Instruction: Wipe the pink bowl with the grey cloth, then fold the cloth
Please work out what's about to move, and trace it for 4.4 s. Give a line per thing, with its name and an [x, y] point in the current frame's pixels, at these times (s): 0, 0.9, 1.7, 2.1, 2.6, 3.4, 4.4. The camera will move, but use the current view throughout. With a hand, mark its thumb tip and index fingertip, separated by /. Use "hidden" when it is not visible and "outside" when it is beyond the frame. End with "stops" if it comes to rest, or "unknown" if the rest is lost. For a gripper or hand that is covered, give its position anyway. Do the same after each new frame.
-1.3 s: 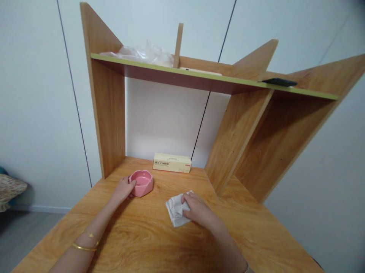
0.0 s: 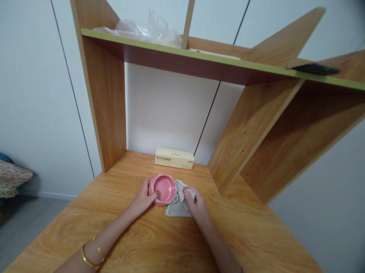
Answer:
grey cloth: [180, 202] [177, 186] [178, 188] [180, 190] [176, 193] hidden [182, 185]
left hand: [157, 191]/[155, 178] [162, 191]/[154, 175] [161, 193]/[155, 176] [165, 197]/[158, 176] [162, 195]/[158, 176] [161, 192]/[156, 179] [166, 193]/[160, 181]
right hand: [184, 192]/[183, 190] [173, 193]/[171, 185] [172, 195]/[169, 199] [171, 196]/[167, 201] [167, 200]/[162, 206] unknown

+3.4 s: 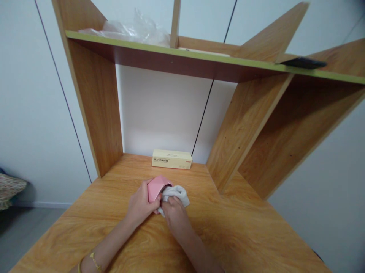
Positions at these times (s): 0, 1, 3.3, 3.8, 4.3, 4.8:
left hand: [158, 195]/[154, 181] [163, 196]/[158, 183] [166, 205]/[157, 195] [164, 198]/[158, 178] [163, 201]/[158, 187] [166, 205]/[159, 191]

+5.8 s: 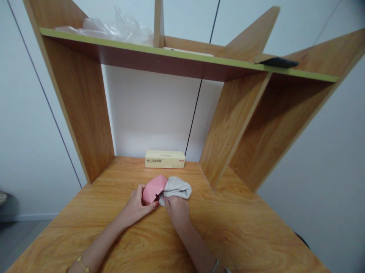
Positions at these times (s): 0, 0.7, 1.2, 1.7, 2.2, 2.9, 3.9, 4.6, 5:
left hand: [157, 201]/[151, 192] [160, 208]/[152, 199] [157, 202]/[152, 187] [157, 202]/[150, 196] [160, 208]/[154, 198] [159, 205]/[152, 181] [160, 207]/[153, 200] [153, 200]/[148, 189] [156, 203]/[149, 195]

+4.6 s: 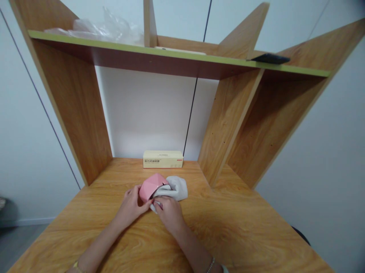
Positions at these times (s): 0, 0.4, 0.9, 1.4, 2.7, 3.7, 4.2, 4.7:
pink bowl: [152, 187] [154, 188] [154, 191] [155, 191] [156, 191] [138, 182] [125, 178] [155, 176]
grey cloth: [173, 190] [176, 188] [178, 187] [177, 189] [178, 190] [167, 201] [138, 218] [138, 218]
left hand: [151, 200]/[146, 190] [154, 203]/[147, 195] [157, 214]/[152, 194] [157, 208]/[152, 186] [157, 207]/[150, 194] [135, 181]/[138, 180] [121, 181]/[128, 175] [131, 183]/[139, 183]
right hand: [156, 203]/[153, 204] [163, 199]/[160, 201] [167, 197]/[165, 201] [159, 206]/[156, 209] [159, 204]/[156, 205] [190, 188]/[186, 188] [157, 189]/[156, 184] [169, 175]/[167, 172]

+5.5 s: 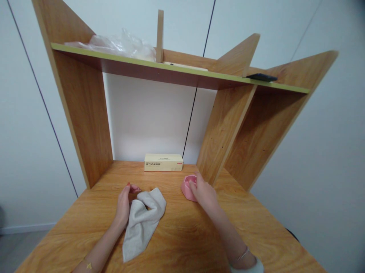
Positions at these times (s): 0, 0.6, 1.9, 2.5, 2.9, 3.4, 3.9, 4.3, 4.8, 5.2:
grey cloth: [144, 220] [142, 222] [174, 177] [180, 217] [180, 218] [182, 219] [155, 210] [158, 208] [162, 212] [200, 213]
left hand: [131, 185]/[137, 190] [132, 186]/[138, 191] [139, 193]/[141, 186] [143, 199]/[147, 197] [149, 202]/[149, 203] [161, 220]/[173, 219] [133, 192]/[139, 189] [140, 196]/[145, 197] [143, 199]/[146, 204] [144, 200]/[148, 202]
right hand: [189, 184]/[190, 178] [145, 200]/[151, 196] [188, 174]/[188, 169] [211, 225]/[210, 233] [213, 228]/[218, 241] [211, 222]/[216, 233] [154, 191]/[155, 194] [168, 189]/[169, 196] [174, 216]/[180, 217] [214, 213]/[219, 212]

